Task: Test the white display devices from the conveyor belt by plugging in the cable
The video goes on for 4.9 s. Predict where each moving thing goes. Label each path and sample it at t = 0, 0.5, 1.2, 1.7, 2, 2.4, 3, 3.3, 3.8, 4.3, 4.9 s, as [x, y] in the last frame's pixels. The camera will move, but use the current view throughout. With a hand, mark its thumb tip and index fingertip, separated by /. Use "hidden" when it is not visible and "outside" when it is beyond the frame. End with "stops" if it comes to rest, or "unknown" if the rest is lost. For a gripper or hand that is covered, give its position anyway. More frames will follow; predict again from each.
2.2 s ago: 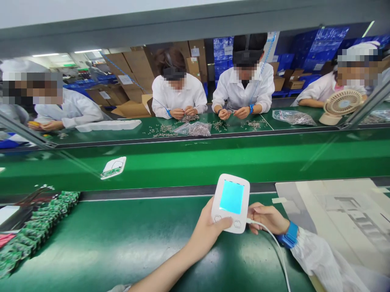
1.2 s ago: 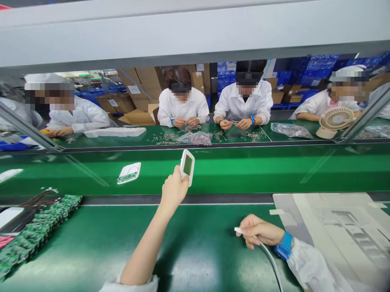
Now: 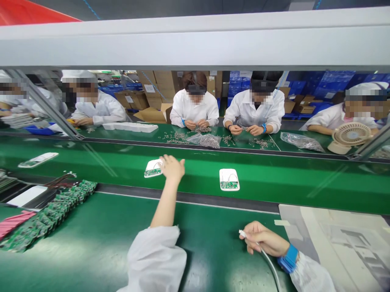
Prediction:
white display device: [154, 168] [160, 167] [164, 164] [205, 183] [240, 199] [245, 199] [245, 201] [245, 203] [245, 204] stops
white cable: [268, 259] [267, 259] [267, 260] [270, 261] [273, 263] [274, 265] [276, 266] [277, 265] [279, 262] [281, 265] [282, 266]
left hand: [183, 160]/[171, 156] [173, 171]/[161, 173] [171, 167]/[165, 167] unknown
right hand: [244, 234]/[240, 240] [244, 234]/[241, 240] [243, 232]/[239, 237] [245, 228]/[241, 234] [249, 217]/[251, 228] [250, 217]/[249, 224] [248, 220]/[251, 227] [248, 222]/[250, 229] [251, 222]/[252, 227] [253, 222]/[255, 229] [254, 223]/[258, 230]

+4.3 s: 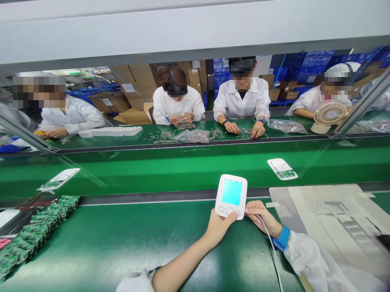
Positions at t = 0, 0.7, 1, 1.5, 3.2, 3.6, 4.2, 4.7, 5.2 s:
white display device: [231, 196] [232, 197] [232, 197] [232, 197] [237, 196] [225, 187] [204, 168] [211, 175] [238, 173]
white cable: [272, 244] [273, 245] [273, 245] [272, 245] hidden [270, 239] [267, 235] stops
left hand: [238, 213]/[239, 208] [238, 214]/[239, 209] [238, 214]/[241, 215] [239, 213]/[240, 215] [240, 214]/[242, 219] [224, 194]/[225, 198] [205, 179]/[205, 183] [225, 185]/[213, 186] [159, 168]/[137, 163]

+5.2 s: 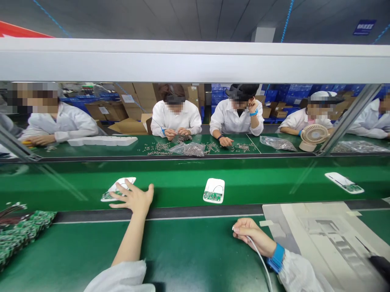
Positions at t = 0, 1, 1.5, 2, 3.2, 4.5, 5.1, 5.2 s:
white display device: [119, 189] [134, 189] [143, 187] [152, 186] [206, 193] [222, 212] stops
white cable: [259, 255] [260, 257] [260, 256] [260, 256] [257, 257] [264, 264] [262, 262] [261, 262]
left hand: [152, 182]/[130, 176] [155, 188]/[144, 187] [160, 188]/[148, 187] [161, 192]/[156, 189] [203, 200]/[207, 194] [218, 218]/[223, 211] [219, 221]/[221, 210] [220, 224]/[221, 210]
right hand: [235, 230]/[235, 231] [235, 229]/[235, 230] [235, 229]/[235, 230] [235, 228]/[235, 231] [237, 227]/[233, 223] [232, 230]/[232, 224] [232, 230]/[239, 230] [232, 230]/[239, 231]

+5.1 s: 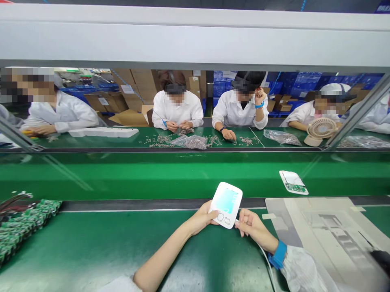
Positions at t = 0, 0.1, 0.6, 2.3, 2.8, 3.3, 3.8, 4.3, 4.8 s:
white display device: [225, 204] [226, 204] [224, 205] [234, 209] [235, 215] [230, 207] [226, 207] [185, 174] [181, 179]
left hand: [222, 213]/[224, 203] [223, 217]/[224, 203] [225, 221]/[226, 203] [235, 239]/[228, 211] [236, 245]/[229, 213] [232, 230]/[227, 206] [228, 220]/[219, 202] [187, 183]/[178, 172] [179, 188]/[183, 174]

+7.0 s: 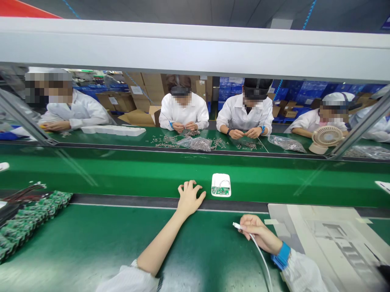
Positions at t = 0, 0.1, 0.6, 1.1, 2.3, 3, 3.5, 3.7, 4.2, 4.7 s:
left hand: [204, 191]/[202, 189] [204, 191]/[202, 186] [206, 194]/[205, 188] [210, 200]/[211, 191] [210, 198]/[210, 188] [209, 197]/[210, 185] [209, 197]/[209, 185] [209, 197]/[208, 186] [209, 197]/[209, 191] [209, 197]/[208, 191]

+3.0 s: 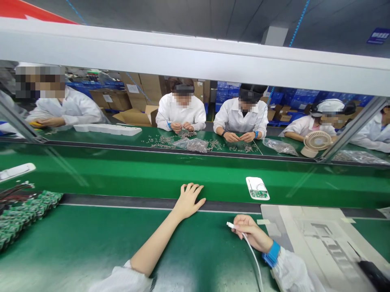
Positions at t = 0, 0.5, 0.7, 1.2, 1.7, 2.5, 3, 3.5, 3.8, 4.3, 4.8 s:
white cable: [252, 251] [252, 251] [252, 251] [253, 253] [253, 254] [252, 251] [245, 241] [246, 241] [247, 241] [246, 240] [247, 243]
left hand: [204, 198]/[206, 187] [204, 198]/[204, 186] [204, 198]/[204, 187] [204, 198]/[204, 193] [204, 198]/[203, 193] [203, 198]/[203, 191] [202, 200]/[201, 192] [202, 199]/[201, 189] [202, 199]/[201, 192] [203, 199]/[201, 195] [202, 199]/[202, 195]

